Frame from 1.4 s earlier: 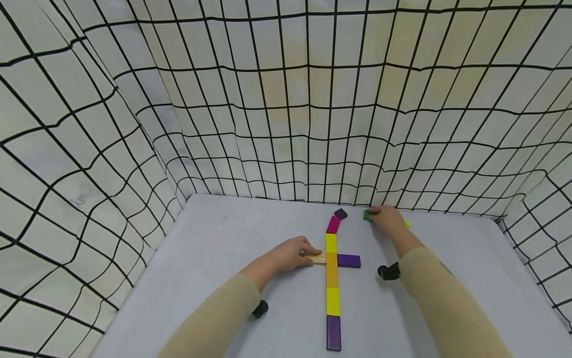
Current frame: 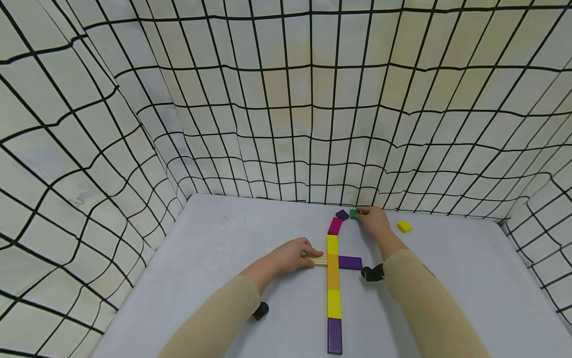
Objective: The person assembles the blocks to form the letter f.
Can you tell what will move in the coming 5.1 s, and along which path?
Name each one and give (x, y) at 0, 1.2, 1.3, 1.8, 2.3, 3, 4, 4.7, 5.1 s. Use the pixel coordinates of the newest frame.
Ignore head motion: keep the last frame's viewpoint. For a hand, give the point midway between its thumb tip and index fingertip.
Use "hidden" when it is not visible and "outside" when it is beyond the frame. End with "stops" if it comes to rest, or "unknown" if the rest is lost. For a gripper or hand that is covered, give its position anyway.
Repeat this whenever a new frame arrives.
small yellow block: (405, 227) (405, 227) (405, 227) (405, 227) (405, 227) (405, 227) (390, 224) (376, 220) (370, 219)
right hand: (346, 211) (344, 210) (344, 210) (347, 208) (364, 211) (393, 218) (380, 223) (367, 220) (361, 218)

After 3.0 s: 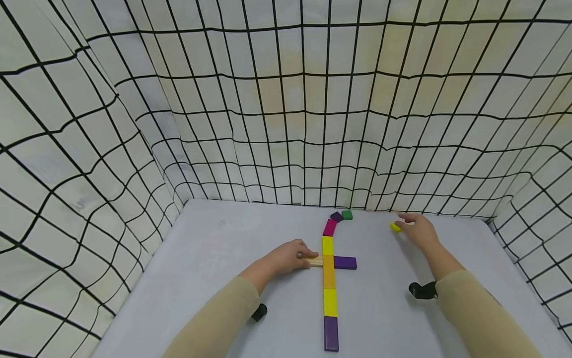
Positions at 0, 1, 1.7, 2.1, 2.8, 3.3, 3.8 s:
small yellow block: (395, 227) (383, 224) (369, 221) (363, 220) (359, 216) stops
right hand: (385, 218) (373, 223) (361, 221) (354, 220) (350, 214) stops

